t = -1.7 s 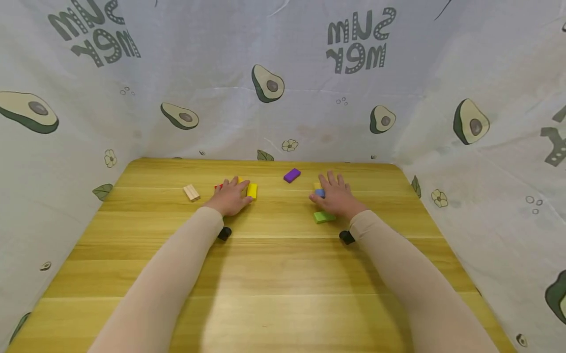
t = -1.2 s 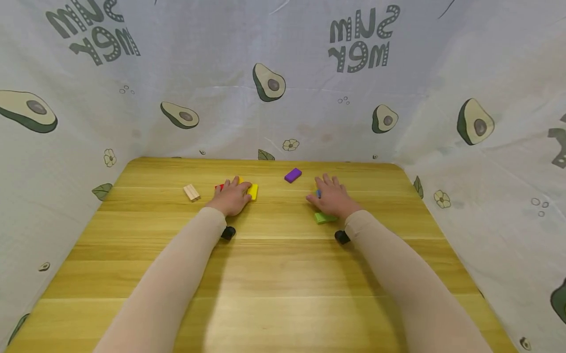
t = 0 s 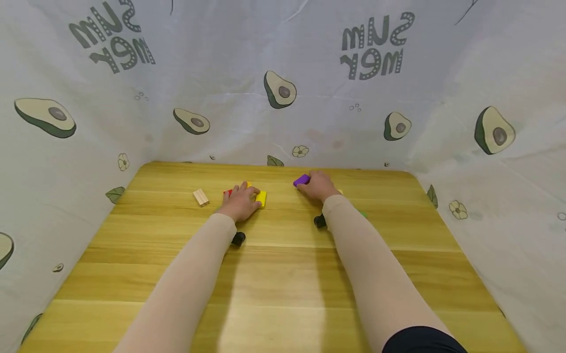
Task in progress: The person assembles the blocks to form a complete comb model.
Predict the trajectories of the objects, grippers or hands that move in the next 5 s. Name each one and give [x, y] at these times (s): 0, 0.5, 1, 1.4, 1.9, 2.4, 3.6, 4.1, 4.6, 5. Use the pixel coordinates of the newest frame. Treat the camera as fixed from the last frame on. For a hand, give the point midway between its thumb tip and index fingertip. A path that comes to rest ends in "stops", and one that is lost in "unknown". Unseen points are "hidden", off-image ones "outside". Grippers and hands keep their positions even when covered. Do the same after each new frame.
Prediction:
purple block: [302, 180] [296, 180] [277, 181] [272, 182] stops
right hand: [314, 183] [309, 183] [288, 181] [285, 180] [284, 181] [290, 180] [332, 189] [352, 201] [363, 212] [366, 218]

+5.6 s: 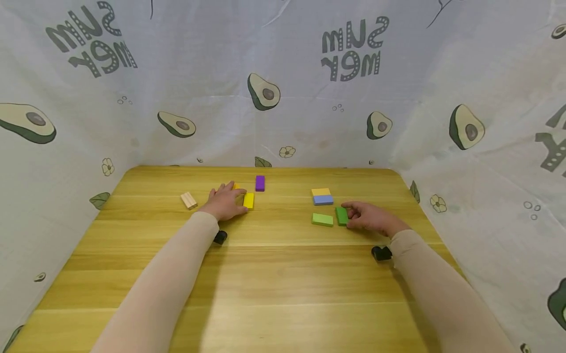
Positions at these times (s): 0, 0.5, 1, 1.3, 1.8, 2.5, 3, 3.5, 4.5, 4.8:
bright yellow block: [249, 200] [248, 201] [254, 199] [258, 199] [259, 198] [260, 198] hidden hidden [260, 197] [260, 197]

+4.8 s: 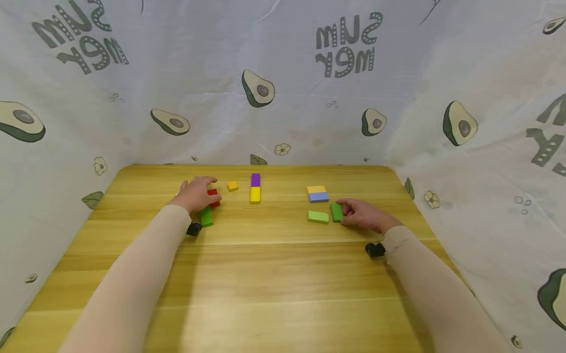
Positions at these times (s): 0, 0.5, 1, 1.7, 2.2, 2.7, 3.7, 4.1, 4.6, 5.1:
green block: [207, 217] [207, 217] [206, 215] [206, 215] [210, 210] [237, 208] [255, 213] stops
left hand: [228, 189] [212, 207] [212, 218] [212, 218] [216, 214] [244, 211] [261, 215] stops

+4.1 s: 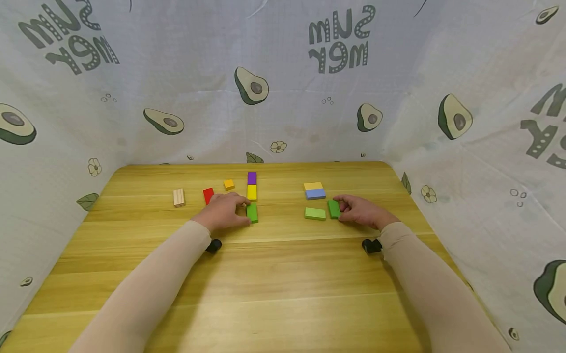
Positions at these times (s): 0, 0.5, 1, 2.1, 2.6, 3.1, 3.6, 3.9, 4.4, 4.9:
left hand: [260, 214] [260, 211] [260, 210] [254, 200] [236, 186] [236, 186] [236, 186] [236, 186] [238, 186] [234, 185]

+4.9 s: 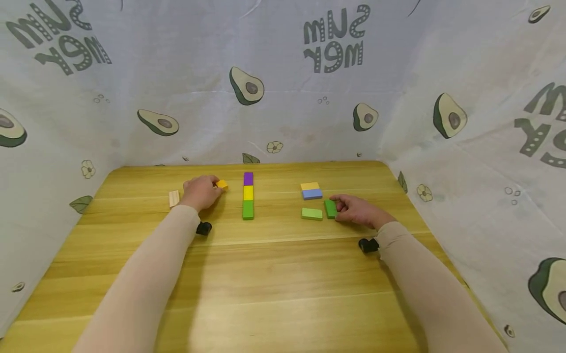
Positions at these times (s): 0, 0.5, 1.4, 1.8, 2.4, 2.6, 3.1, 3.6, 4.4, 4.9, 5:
small orange block: [222, 184] [221, 192] [240, 226] [244, 228] [246, 226] stops
left hand: [230, 186] [228, 193] [249, 227] [252, 230] [253, 228] [255, 229] [256, 227] [255, 226] [255, 226] [252, 220] [249, 216]

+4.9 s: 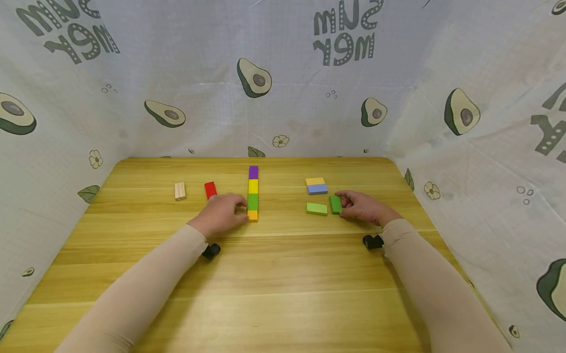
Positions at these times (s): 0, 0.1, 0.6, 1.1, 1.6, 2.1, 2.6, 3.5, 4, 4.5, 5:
left hand: [257, 214] [254, 209] [226, 196] [219, 193] stops

